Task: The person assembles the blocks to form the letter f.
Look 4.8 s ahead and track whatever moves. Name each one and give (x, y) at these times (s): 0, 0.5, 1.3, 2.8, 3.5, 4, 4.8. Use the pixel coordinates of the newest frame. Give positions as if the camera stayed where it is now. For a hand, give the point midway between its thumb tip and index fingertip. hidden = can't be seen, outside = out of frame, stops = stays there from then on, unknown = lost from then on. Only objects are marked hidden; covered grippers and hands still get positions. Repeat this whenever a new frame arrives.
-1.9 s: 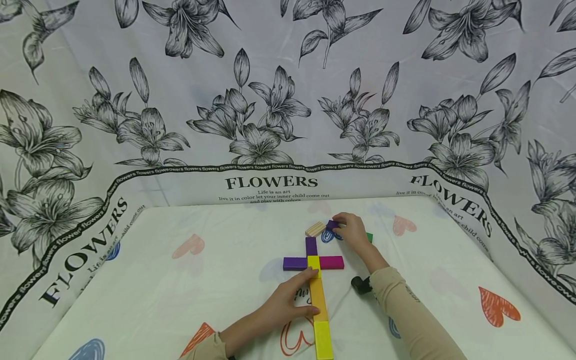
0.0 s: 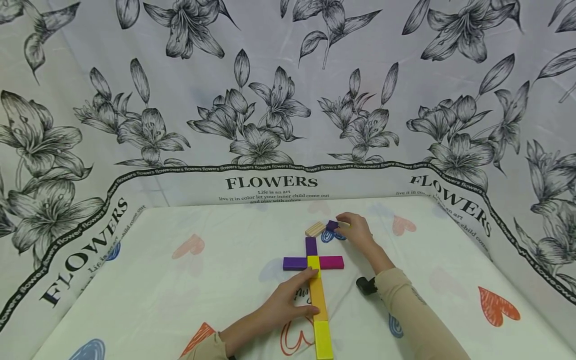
right hand: (331, 225) (330, 224) (328, 224) (349, 224) stops

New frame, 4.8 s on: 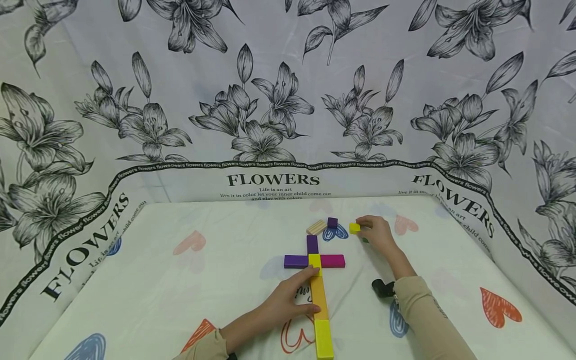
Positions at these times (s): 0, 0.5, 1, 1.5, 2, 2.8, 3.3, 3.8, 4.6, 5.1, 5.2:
small yellow cube: (355, 228) (352, 225) (347, 223) stops
right hand: (353, 227) (350, 224) (345, 223) (342, 224) (341, 224) (341, 225) (341, 225) (341, 224) (347, 224) (355, 227) (356, 229)

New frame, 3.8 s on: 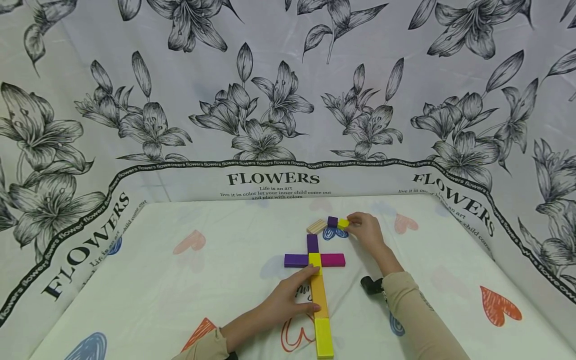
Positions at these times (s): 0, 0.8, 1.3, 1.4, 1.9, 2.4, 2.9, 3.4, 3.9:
small green cube: (365, 238) (365, 238) (365, 238) (365, 238) (368, 235) (368, 234) (365, 231) (357, 229) hidden
right hand: (341, 223) (347, 223) (355, 226) (356, 227) (363, 233) (364, 234) (361, 230) (352, 227) unknown

